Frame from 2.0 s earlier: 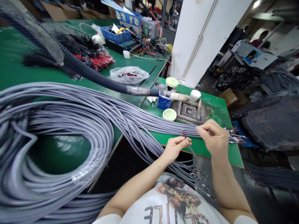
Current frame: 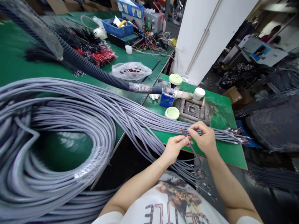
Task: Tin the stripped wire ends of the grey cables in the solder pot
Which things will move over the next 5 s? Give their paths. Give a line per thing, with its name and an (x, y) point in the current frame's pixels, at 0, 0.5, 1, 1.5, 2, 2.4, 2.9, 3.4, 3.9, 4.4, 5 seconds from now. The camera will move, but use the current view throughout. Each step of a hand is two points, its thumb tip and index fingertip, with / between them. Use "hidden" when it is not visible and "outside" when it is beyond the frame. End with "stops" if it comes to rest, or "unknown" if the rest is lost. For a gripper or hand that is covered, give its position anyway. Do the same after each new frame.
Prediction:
grey cable with stripped wire ends: (194, 152) (197, 155) (212, 117) (199, 113) (199, 113) (216, 110) (211, 111) (222, 132) (199, 162) (202, 163) (200, 157)
left hand: (189, 139)/(191, 142) (181, 130)/(185, 130) (162, 132)/(164, 130) (162, 131)/(164, 128) (163, 131)/(164, 128) (163, 131)/(165, 129) (163, 132)/(165, 129) (166, 131)/(169, 129) (194, 148)/(196, 156) (196, 151)/(197, 159) (191, 145)/(191, 145)
right hand: (190, 130)/(191, 133) (189, 143)/(183, 139) (189, 102)/(186, 102) (177, 102)/(176, 103) (179, 101)/(177, 102) (201, 98)/(199, 99) (200, 100)/(198, 102) (207, 117)/(203, 113) (202, 164)/(198, 158) (197, 163)/(194, 162) (200, 161)/(196, 161)

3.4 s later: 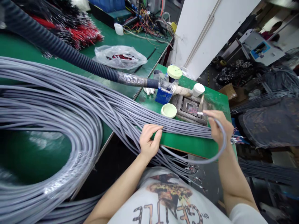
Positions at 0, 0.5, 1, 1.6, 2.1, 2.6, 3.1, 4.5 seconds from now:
grey cable with stripped wire ends: (224, 137) (196, 168) (199, 168) (197, 161) (200, 161) (196, 142) (206, 129) (221, 162)
left hand: (162, 132)/(165, 130) (193, 153)/(194, 160) (194, 157)/(194, 164) (189, 150)/(188, 148) (192, 148)/(190, 148) (189, 143)/(188, 144) (176, 139)/(177, 138) (180, 143)/(181, 142)
right hand: (208, 119)/(204, 114) (199, 168)/(196, 163) (194, 167)/(190, 167) (197, 164)/(192, 164) (191, 161)/(189, 158) (193, 142)/(193, 144) (195, 107)/(199, 110) (216, 142)/(211, 132)

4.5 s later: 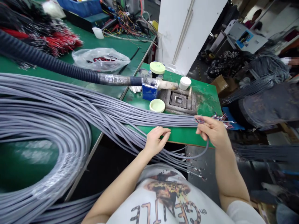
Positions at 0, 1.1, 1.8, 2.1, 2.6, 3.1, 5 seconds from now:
grey cable with stripped wire ends: (207, 143) (203, 136) hidden hidden hidden hidden hidden
grey cable with stripped wire ends: hidden hidden (190, 146) (186, 143) (189, 143) (191, 137) hidden
left hand: (169, 134)/(171, 133) (191, 138)/(191, 138) (183, 136)/(179, 136) (179, 131)/(176, 131) (185, 131)/(183, 132) (186, 129)/(184, 130) (192, 134)/(188, 129)
right hand: (200, 126)/(196, 119) (220, 134)/(214, 131) (187, 147)/(181, 143) (183, 146)/(178, 145) (185, 145)/(180, 143) (189, 137)/(186, 141) unknown

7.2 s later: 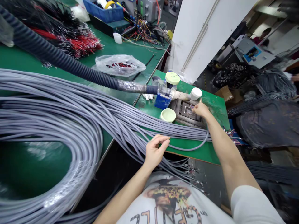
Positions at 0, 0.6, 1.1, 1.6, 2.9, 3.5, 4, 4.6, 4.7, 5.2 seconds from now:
grey cable with stripped wire ends: (206, 138) (210, 138) (210, 158) (201, 153) (213, 139) (202, 125) (213, 120) (210, 118) (209, 117) (212, 169)
left hand: (169, 141)/(170, 139) (169, 141)/(170, 139) (196, 136)/(194, 132) unknown
right hand: (193, 110)/(194, 112) (195, 110)/(198, 114) (197, 134)/(199, 140) (205, 148)/(203, 131) (195, 126)/(192, 120) (179, 107)/(177, 107) (194, 103)/(191, 103) (200, 105)/(198, 105) (200, 105)/(197, 105) (201, 155)/(200, 155)

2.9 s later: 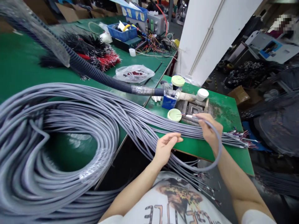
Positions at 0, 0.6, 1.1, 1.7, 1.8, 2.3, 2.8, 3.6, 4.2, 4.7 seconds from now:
grey cable with stripped wire ends: (219, 137) (208, 124) (220, 119) (218, 117) (217, 117) (218, 167) (206, 164) (206, 161) (217, 176) (222, 143)
left hand: (176, 137)/(179, 135) (160, 140)/(162, 138) (159, 140)/(161, 137) (160, 140)/(161, 138) (160, 141)/(161, 138) (188, 144)/(191, 138) (198, 151)/(201, 154) (199, 149)/(193, 153) (217, 161)/(211, 162) (210, 148)/(210, 144)
right hand: (198, 122)/(194, 117) (183, 106)/(182, 107) (197, 102)/(195, 102) (206, 104)/(204, 105) (205, 104)/(203, 105) (204, 151)/(201, 148) (208, 164)/(202, 158) (201, 161)/(200, 162) (218, 176)/(217, 182) (205, 172)/(202, 178)

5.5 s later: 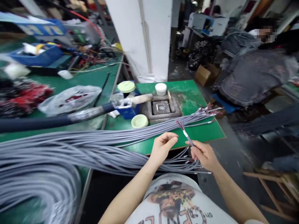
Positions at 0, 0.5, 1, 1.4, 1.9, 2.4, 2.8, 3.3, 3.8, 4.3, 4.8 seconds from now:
grey cable with stripped wire ends: (191, 142) (176, 145) (178, 141) (179, 140) (176, 143) (176, 147) (175, 146) (171, 137) (174, 138) (175, 138) (185, 129)
left hand: (177, 139)/(177, 139) (164, 133)/(163, 134) (165, 134)/(166, 135) (165, 139)/(167, 136) (165, 137)/(164, 136) (165, 140)/(162, 141) (163, 138)/(162, 139) (160, 137)/(159, 137) (147, 147)/(148, 145) stops
right hand: (193, 148)/(186, 143) (182, 152)/(176, 147) (178, 143)/(173, 143) (177, 143)/(173, 143) (177, 145)/(172, 144) (175, 149)/(169, 149) (175, 148)/(170, 148) (164, 138)/(161, 137) (142, 115)/(145, 118) (142, 114)/(143, 116) (163, 102)/(165, 103)

